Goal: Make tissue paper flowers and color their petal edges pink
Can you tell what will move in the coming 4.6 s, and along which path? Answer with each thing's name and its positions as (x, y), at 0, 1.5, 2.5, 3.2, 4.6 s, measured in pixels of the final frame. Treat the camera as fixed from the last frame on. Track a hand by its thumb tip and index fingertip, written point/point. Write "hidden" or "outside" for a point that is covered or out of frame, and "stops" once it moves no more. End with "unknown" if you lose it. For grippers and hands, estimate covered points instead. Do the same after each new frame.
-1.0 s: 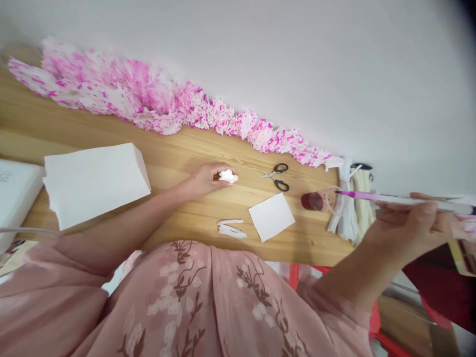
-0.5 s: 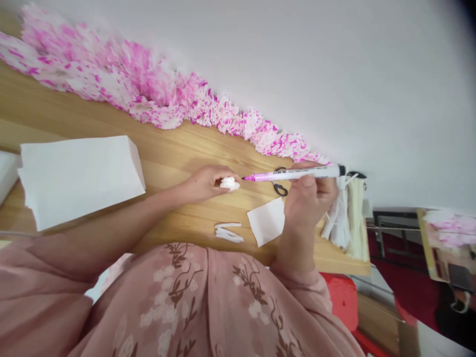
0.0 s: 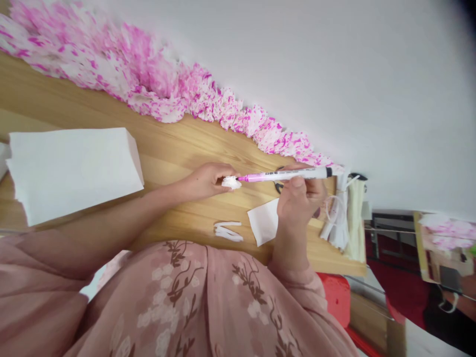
pink brush marker with white barrel: (283, 176) (277, 180) (287, 183) (269, 184) (285, 182)
right hand: (293, 176)/(285, 170) (284, 182)/(277, 177) (296, 188)/(291, 179) (272, 190)/(270, 180) (295, 185)/(283, 181)

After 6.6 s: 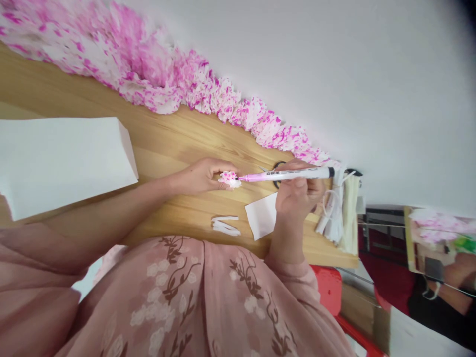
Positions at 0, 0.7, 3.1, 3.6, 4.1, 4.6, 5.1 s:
pink brush marker with white barrel: (283, 176) (289, 177) (287, 176) (284, 178) (288, 176) (295, 174) (285, 173)
left hand: (235, 188)/(239, 182) (236, 188)/(242, 179) (235, 186)/(237, 177) (236, 185)/(238, 177) (235, 187)/(242, 177) (234, 185)/(242, 173) (234, 184)/(243, 173)
right hand: (297, 177)/(289, 172) (303, 179)/(292, 174) (298, 179)/(286, 177) (294, 181)/(287, 172) (303, 178)/(293, 171) (312, 176)/(300, 171) (299, 175)/(290, 174)

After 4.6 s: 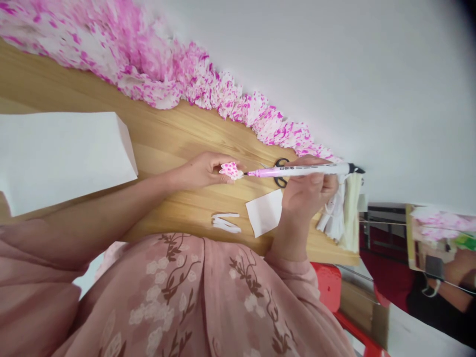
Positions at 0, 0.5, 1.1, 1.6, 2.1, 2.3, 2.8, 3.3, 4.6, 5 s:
pink brush marker with white barrel: (297, 171) (287, 170) (293, 169) (298, 168) (293, 168) (297, 167) (290, 168) (293, 168) (293, 167) (288, 168)
left hand: (235, 182)/(244, 170) (235, 181)/(244, 169) (235, 181)/(244, 170) (234, 180)/(242, 169) (236, 179)/(243, 167) (235, 179)/(241, 166) (235, 180)/(242, 165) (236, 179)/(242, 163) stops
right hand: (316, 172)/(303, 167) (302, 171)/(292, 171) (311, 170)/(298, 166) (317, 168)/(305, 162) (310, 168)/(300, 166) (316, 168)/(303, 164) (305, 170)/(295, 167) (308, 170)/(295, 173) (312, 165)/(301, 160) (305, 168)/(295, 164)

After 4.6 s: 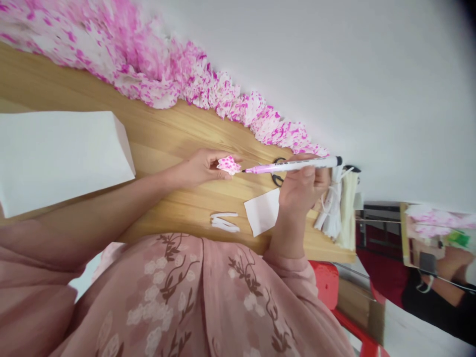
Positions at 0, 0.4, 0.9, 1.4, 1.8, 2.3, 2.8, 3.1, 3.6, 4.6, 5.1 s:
pink brush marker with white barrel: (291, 166) (286, 167) (290, 168) (283, 167) (284, 167) (282, 169) (287, 169) (284, 168) (287, 169) (284, 168) (281, 169)
left hand: (235, 178)/(241, 160) (235, 179)/(242, 160) (232, 178)/(243, 155) (235, 177)/(243, 154) (233, 176)/(242, 153) (233, 175)/(240, 155) (233, 177)/(243, 155) (233, 176)/(243, 154) (232, 177)/(243, 158) (230, 180)/(236, 174) (231, 180)/(236, 175)
right hand: (309, 164)/(298, 160) (302, 167)/(293, 163) (306, 169)/(296, 163) (296, 168)/(288, 164) (299, 168)/(290, 163) (294, 171)/(284, 168) (302, 170)/(292, 165) (295, 171)/(287, 169) (301, 170)/(290, 168) (298, 171)/(288, 167) (290, 173)/(283, 167)

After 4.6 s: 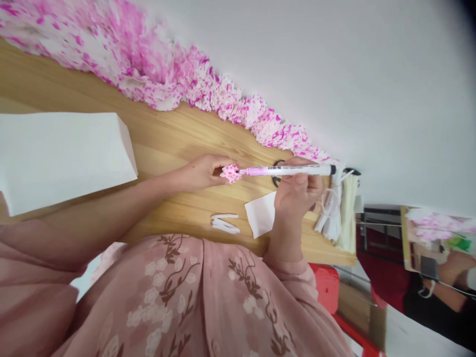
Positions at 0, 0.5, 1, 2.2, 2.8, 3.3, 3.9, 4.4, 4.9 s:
pink brush marker with white barrel: (285, 171) (281, 171) (275, 173) (281, 171) (285, 170) (276, 170) (294, 165) (312, 161) (307, 161)
small tissue paper flower: (231, 174) (232, 174) (231, 175) (232, 177) (231, 175) (231, 175) (232, 166) (234, 155) (233, 154)
left hand: (231, 181)/(237, 175) (232, 181)/(236, 177) (234, 183)/(239, 177) (233, 183)/(237, 180) (232, 181)/(236, 177) (231, 181)/(235, 180) (234, 178)/(241, 163) (246, 170)/(242, 154) (244, 170)/(242, 150)
right hand: (298, 174)/(288, 169) (291, 175)/(284, 169) (284, 175)/(279, 171) (294, 175)/(282, 172) (299, 173)/(289, 164) (287, 173)/(279, 171) (315, 164)/(302, 152) (337, 163)/(315, 157) (331, 162)/(312, 156)

